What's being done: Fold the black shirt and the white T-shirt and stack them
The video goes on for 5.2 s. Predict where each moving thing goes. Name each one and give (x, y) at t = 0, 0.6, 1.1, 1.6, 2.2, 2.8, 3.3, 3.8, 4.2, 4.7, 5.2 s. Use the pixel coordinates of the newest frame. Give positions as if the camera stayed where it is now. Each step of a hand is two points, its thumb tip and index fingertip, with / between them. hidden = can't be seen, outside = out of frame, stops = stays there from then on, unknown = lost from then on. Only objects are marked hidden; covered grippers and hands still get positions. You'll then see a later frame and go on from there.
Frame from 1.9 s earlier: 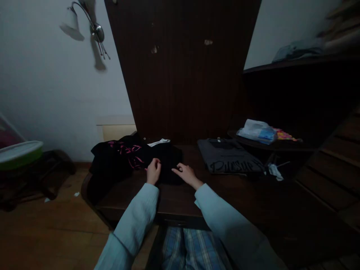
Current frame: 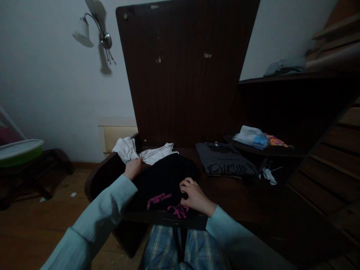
black shirt with pink print: (163, 185) (173, 194) (183, 209) (187, 214) (176, 208) (178, 213) (175, 207) (173, 209) (172, 209) (181, 210) (172, 205)
left hand: (144, 165)/(143, 165) (165, 163)/(164, 163) (168, 160)/(168, 159) (171, 175)/(172, 168) (142, 164)/(146, 164) (166, 179)/(158, 175) (147, 167)/(145, 167) (147, 170)/(142, 167) (146, 185)/(146, 170) (140, 182)/(142, 173) (131, 174)/(133, 170)
right hand: (182, 200)/(183, 198) (201, 191)/(207, 190) (210, 185)/(211, 185) (206, 173)/(208, 180) (199, 179)/(196, 167) (197, 184)/(197, 182) (212, 174)/(210, 172) (192, 188)/(193, 182) (194, 181)/(195, 187) (240, 179)/(238, 179) (206, 184)/(200, 180)

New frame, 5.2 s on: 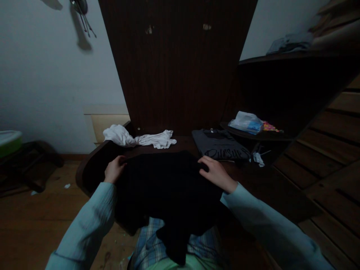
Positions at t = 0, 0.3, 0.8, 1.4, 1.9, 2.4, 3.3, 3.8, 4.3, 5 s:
black shirt with pink print: (170, 191) (176, 194) (170, 196) (171, 192) (172, 185) (174, 181) (167, 193) (165, 193) (164, 193) (168, 191)
left hand: (126, 164)/(127, 160) (132, 166)/(132, 164) (134, 166)/(132, 164) (125, 166)/(120, 166) (124, 150)/(122, 154) (126, 139)/(130, 139) (129, 158)/(130, 157) (130, 158)/(130, 158) (136, 157)/(137, 151) (149, 156)/(147, 155)
right hand: (203, 170)/(197, 166) (245, 173)/(242, 168) (179, 163)/(181, 161) (194, 149)/(196, 149) (208, 119)/(209, 119) (215, 117)/(217, 117) (187, 156)/(183, 155) (185, 157)/(185, 156) (183, 157)/(182, 148) (178, 152)/(181, 153)

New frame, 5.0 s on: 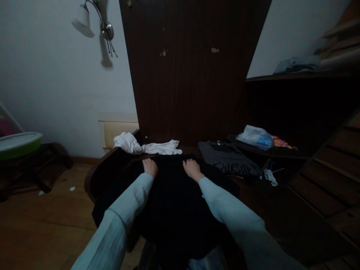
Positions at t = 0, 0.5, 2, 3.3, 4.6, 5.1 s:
left hand: (155, 165)/(152, 164) (161, 168)/(156, 162) unknown
right hand: (184, 163)/(187, 164) (178, 168)/(181, 162) unknown

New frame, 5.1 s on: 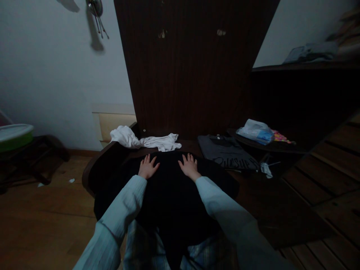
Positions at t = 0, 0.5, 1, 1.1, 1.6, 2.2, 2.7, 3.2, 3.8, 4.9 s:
left hand: (159, 164)/(155, 158) (162, 160)/(159, 154) (153, 161)/(155, 155) (143, 160)/(143, 151) (119, 168)/(118, 167) (114, 158)/(112, 157) (118, 165)/(124, 162) (132, 164)/(128, 159) (130, 161)/(128, 160) (125, 157)/(126, 156)
right hand: (179, 161)/(183, 155) (179, 162)/(186, 156) (181, 159)/(187, 153) (182, 159)/(187, 153) (182, 159)/(186, 154) (155, 181)/(158, 169) (170, 177)/(170, 168) (202, 172)/(204, 164) (211, 165)/(212, 161) (224, 153)/(224, 150)

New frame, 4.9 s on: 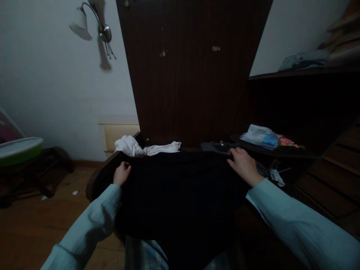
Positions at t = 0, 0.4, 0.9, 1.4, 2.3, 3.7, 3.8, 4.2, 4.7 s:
black shirt with pink print: (179, 204) (178, 201) (186, 186) (190, 194) (186, 196) stops
left hand: (129, 166)/(129, 165) (119, 155)/(118, 154) (118, 129)/(115, 130) (144, 144)/(142, 145) (167, 178)/(161, 170) (137, 169)/(148, 158) (147, 180)/(157, 166) (132, 194)/(136, 186) (132, 195)/(131, 189)
right hand: (229, 159)/(228, 156) (248, 142)/(244, 142) (273, 109)/(274, 113) (229, 136)/(230, 136) (177, 184)/(177, 174) (174, 182)/(172, 175) (174, 182)/(172, 175) (173, 179)/(173, 175) (169, 176)/(164, 177)

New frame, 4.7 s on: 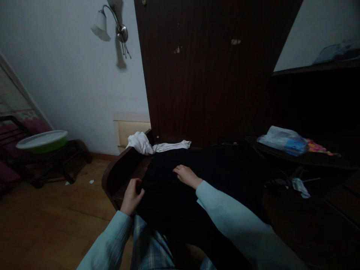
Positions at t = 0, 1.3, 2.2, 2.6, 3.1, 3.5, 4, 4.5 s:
left hand: (142, 189)/(141, 183) (140, 191)/(144, 181) (156, 198)/(160, 192) (143, 194)/(144, 179) (141, 193)/(144, 192) (155, 173)/(157, 167) (157, 179)/(160, 171) (165, 166)/(169, 162)
right hand: (178, 174)/(173, 174) (184, 177)/(178, 174) (187, 182)/(185, 180) (186, 181)/(184, 178) (190, 184)/(186, 182) (174, 160)/(174, 161) (167, 161)/(166, 157) (174, 170)/(178, 173)

